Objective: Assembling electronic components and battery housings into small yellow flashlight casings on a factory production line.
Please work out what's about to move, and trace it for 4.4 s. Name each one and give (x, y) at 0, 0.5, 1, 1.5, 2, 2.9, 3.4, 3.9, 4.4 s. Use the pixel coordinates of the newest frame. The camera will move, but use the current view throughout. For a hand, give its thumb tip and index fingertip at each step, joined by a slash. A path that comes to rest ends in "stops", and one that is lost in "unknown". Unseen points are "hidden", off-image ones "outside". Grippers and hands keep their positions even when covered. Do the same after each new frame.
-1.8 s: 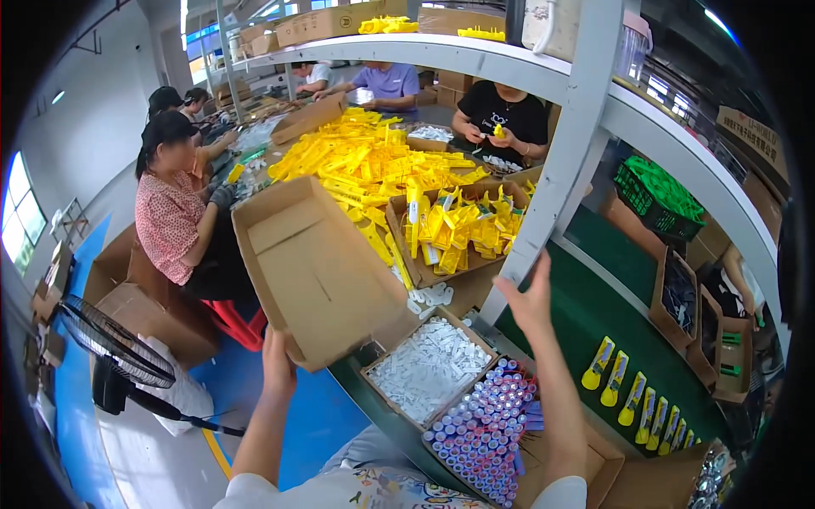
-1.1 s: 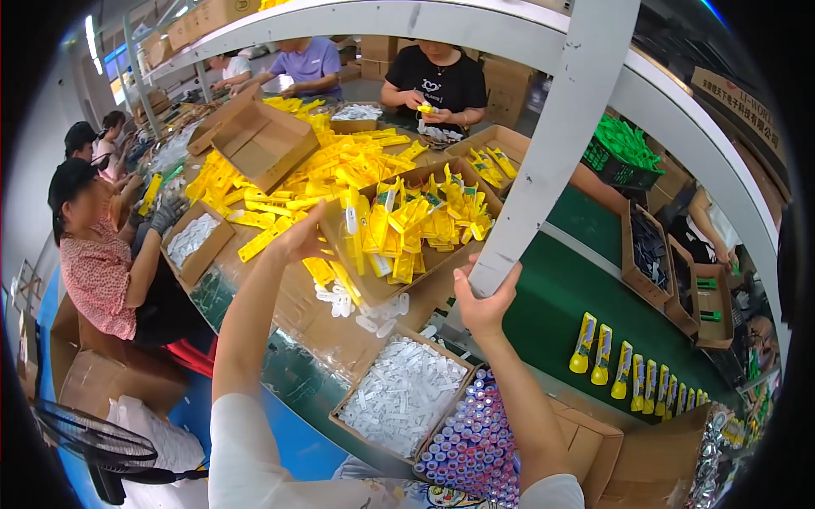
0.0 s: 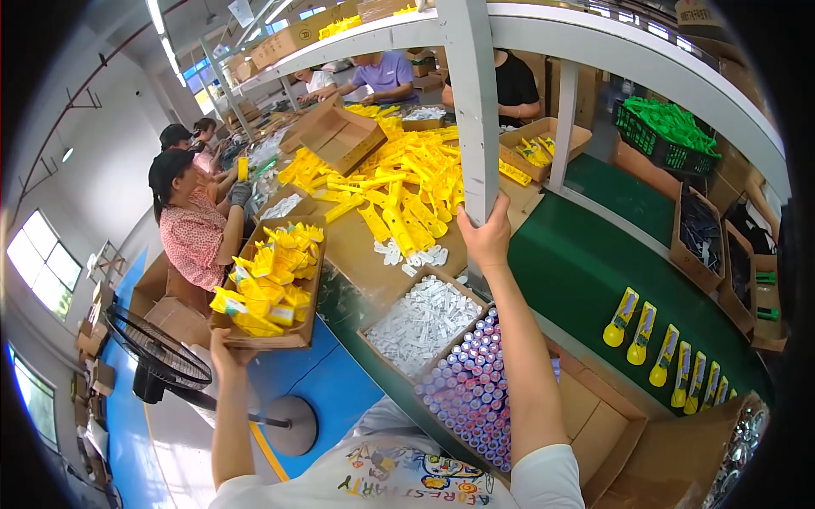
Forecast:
cardboard tray of yellow casings: (271, 282) (344, 264) stops
yellow flashlight casing: hidden hidden hidden (406, 331) (451, 371) (458, 398) (384, 348) (411, 377) (421, 375)
purple battery cell: hidden hidden hidden hidden hidden (468, 402) (390, 338) (426, 368) (433, 374)
left hand: (225, 327)/(234, 322) (353, 359)/(343, 331) (314, 258)/(323, 231) (414, 338)/(435, 327) (448, 396)/(461, 363) (447, 418)/(466, 389) (389, 360)/(399, 341) (412, 377)/(426, 370) (424, 385)/(436, 373)
right hand: (460, 209)/(492, 189) (464, 212)/(497, 195) (503, 303)/(513, 273) (462, 400)/(465, 383) (449, 391)/(455, 391) (449, 412)/(468, 414) (446, 357)/(447, 349) (439, 347)/(444, 342) (443, 346)/(455, 340)

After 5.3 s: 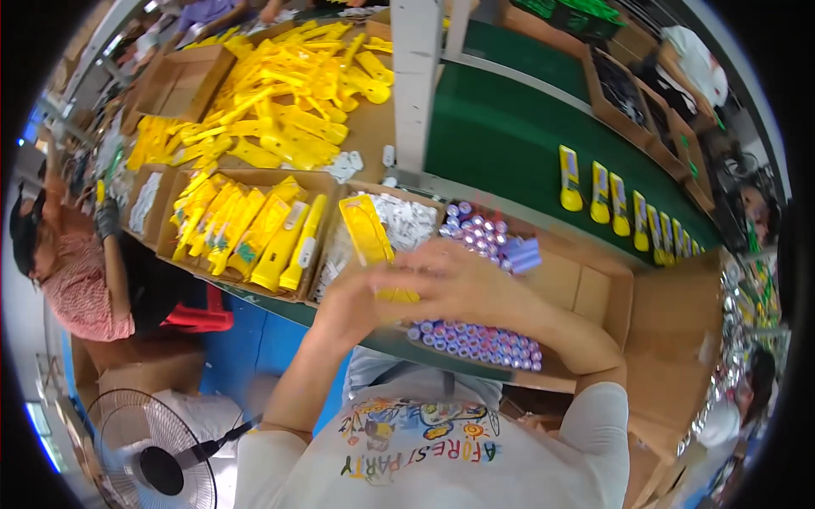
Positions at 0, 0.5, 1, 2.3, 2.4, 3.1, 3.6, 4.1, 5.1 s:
yellow flashlight casing: (376, 248) (396, 287) (422, 300) (358, 309) (339, 308) (389, 315) (568, 181) (573, 190) (573, 190)
yellow flashlight casing: (303, 242) (303, 242) (303, 242) (303, 242) (303, 242) (303, 242) (316, 231) (354, 265) (456, 282)
purple battery cell: hidden hidden hidden (344, 292) (322, 294) (388, 302) (572, 169) (574, 178) (574, 178)
left hand: (380, 272)/(389, 244) (399, 299)/(399, 265) (429, 319)/(425, 282) (375, 319)/(377, 286) (351, 316)/(351, 281) (412, 318)/(408, 295) (318, 252)/(307, 237) (350, 278)/(363, 244) (446, 305)/(451, 273)
right hand: (422, 287)/(399, 266) (436, 329)/(426, 326) (429, 318)/(439, 311) (406, 305)/(384, 284) (407, 269)/(396, 258) (412, 259)/(416, 255) (575, 149)/(572, 143) (412, 285)/(380, 279) (464, 309)/(465, 299)

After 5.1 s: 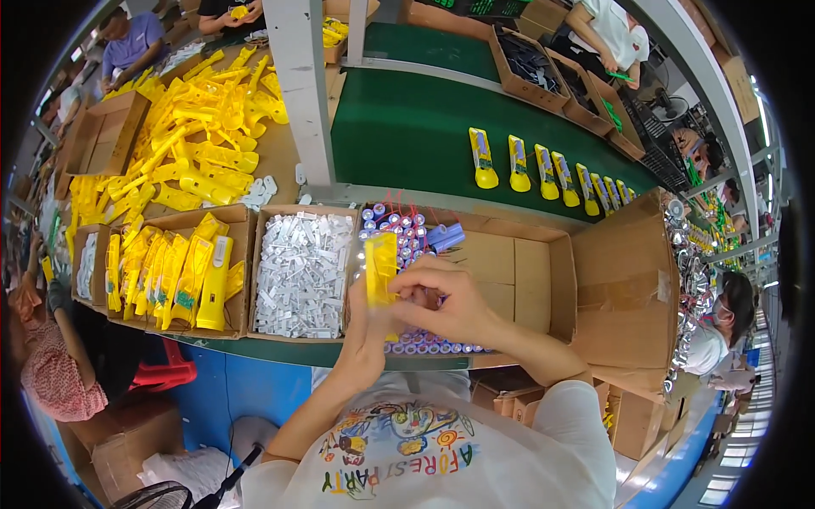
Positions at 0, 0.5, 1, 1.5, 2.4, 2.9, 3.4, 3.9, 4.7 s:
yellow flashlight casing: (382, 282) (378, 293) (386, 308) (339, 318) (277, 308) (315, 318) (324, 319) (332, 326) (323, 295)
purple battery cell: hidden hidden (423, 241) (341, 298) (274, 292) (320, 299) (327, 298) (337, 306) (324, 284)
small white plastic clip: hidden hidden hidden hidden hidden (315, 267) (313, 267) (323, 271) (297, 253)
left hand: (378, 307)/(377, 274) (376, 310)/(371, 279) (389, 324)/(389, 293) (349, 331)/(346, 291) (287, 318)/(280, 288) (327, 318)/(318, 294) (332, 320)/(326, 296) (336, 327)/(338, 294) (312, 290)/(325, 266)
right hand: (396, 306)/(395, 296) (393, 331)/(399, 328) (435, 269)/(431, 251) (369, 340)/(344, 319) (346, 219)/(342, 214) (325, 273)/(347, 267) (321, 270)/(342, 272) (327, 273)/(331, 268) (358, 311)/(356, 303)

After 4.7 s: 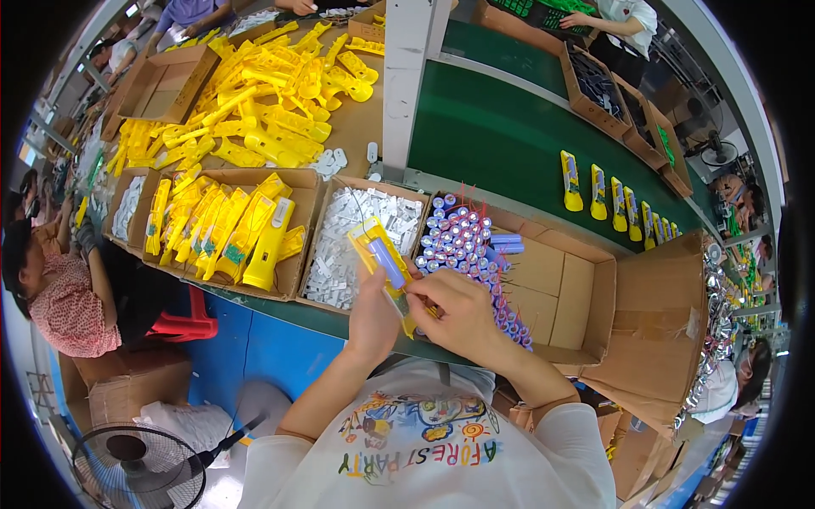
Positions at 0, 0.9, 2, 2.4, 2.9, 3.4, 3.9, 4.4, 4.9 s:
yellow flashlight casing: (388, 272) (402, 263) (417, 280) (429, 299) (434, 301) (438, 298) (425, 276) (405, 279) (420, 291)
purple battery cell: (387, 262) (397, 259) (447, 267) hidden hidden hidden (462, 244) (462, 247) (423, 286)
small white plastic clip: (365, 228) (377, 220) (411, 228) (429, 256) (441, 246) (444, 242) (411, 231) (391, 228) (417, 242)
left hand: (376, 266)/(390, 245) (394, 257)/(394, 235) (430, 297)/(417, 246) (420, 318)/(425, 282) (423, 302)/(440, 291) (420, 301)/(443, 301) (410, 292)/(417, 261) (407, 299)/(409, 268) (419, 314)/(420, 275)
right hand: (416, 294)/(416, 286) (425, 298)/(429, 291) (447, 267)/(456, 263) (445, 264)/(446, 233) (449, 252)/(437, 238) (455, 246)/(436, 234) (421, 297)/(427, 287) (450, 277)/(460, 269) (421, 294)/(436, 302)

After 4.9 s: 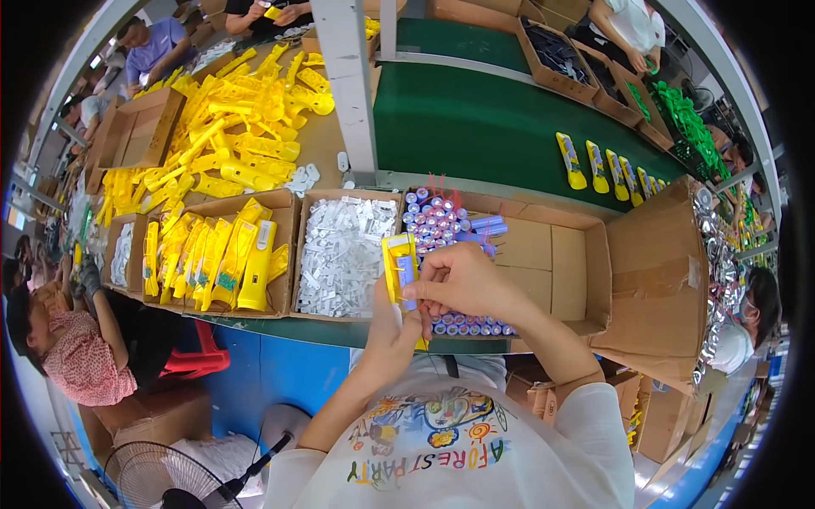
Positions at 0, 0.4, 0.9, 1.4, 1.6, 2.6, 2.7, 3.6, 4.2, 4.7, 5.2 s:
yellow flashlight casing: (404, 288) (295, 297) (342, 311) (365, 303) (375, 302) (542, 135) (552, 161) (574, 164) stops
yellow flashlight casing: hidden hidden hidden hidden hidden hidden hidden (478, 293) (436, 278) (425, 284) (446, 293)
purple battery cell: (406, 282) (282, 282) (333, 296) (362, 288) (371, 287) (549, 124) (553, 149) (573, 154) stops
purple battery cell: hidden hidden hidden hidden hidden hidden hidden hidden hidden (491, 229) (489, 278)
small white plastic clip: (397, 241) (261, 254) (320, 262) (353, 254) (366, 251) hidden hidden hidden hidden hidden hidden
small white plastic clip: hidden hidden (357, 249) (375, 242) hidden hidden hidden hidden hidden hidden hidden
left hand: (411, 311)/(406, 273) (301, 303)/(301, 280) (340, 308)/(344, 285) (371, 304)/(367, 282) (377, 304)/(377, 283) (242, 285)/(215, 257) (252, 286)/(224, 253) (462, 298)/(482, 275) (440, 307)/(430, 257) (429, 309)/(428, 274) (455, 313)/(446, 274)
right hand: (407, 290)/(425, 296) (345, 252)/(345, 247) (365, 255)/(364, 253) (383, 260)/(383, 240) (419, 232)/(419, 219) (553, 106)/(553, 107) (552, 126)/(553, 128) (499, 216)/(476, 211) (449, 289)/(453, 284) (502, 233)/(498, 224) (493, 287)/(489, 275)

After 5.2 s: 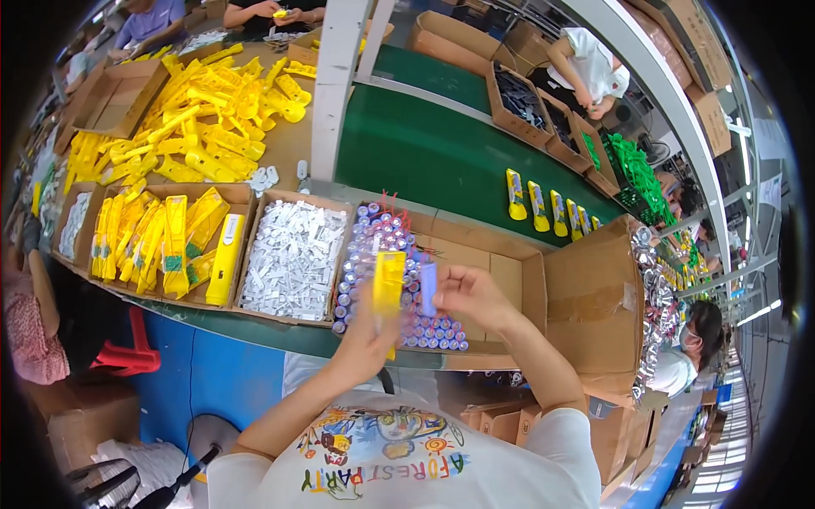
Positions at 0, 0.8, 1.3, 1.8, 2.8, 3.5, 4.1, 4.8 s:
yellow flashlight casing: (387, 299) (266, 304) (310, 312) (420, 208) (492, 191) stops
yellow flashlight casing: (225, 260) (225, 260) (225, 260) (225, 260) (322, 291) (316, 286) (316, 289) (323, 297)
purple battery cell: (428, 289) (256, 289) (309, 296) (430, 197) (494, 182) stops
left hand: (393, 322)/(386, 284) (284, 307)/(280, 284) (328, 310)/(323, 285) (274, 291)/(276, 272) (306, 283)/(335, 272) (298, 288)/(319, 268) (329, 314)/(317, 270) (339, 319)/(324, 272)
right hand: (431, 299)/(428, 289) (326, 267)/(322, 259) (335, 274)/(332, 256) (454, 167)/(441, 157) (358, 274)/(345, 261) (344, 313)/(346, 300) (350, 300)/(352, 295) (366, 295)/(364, 286)

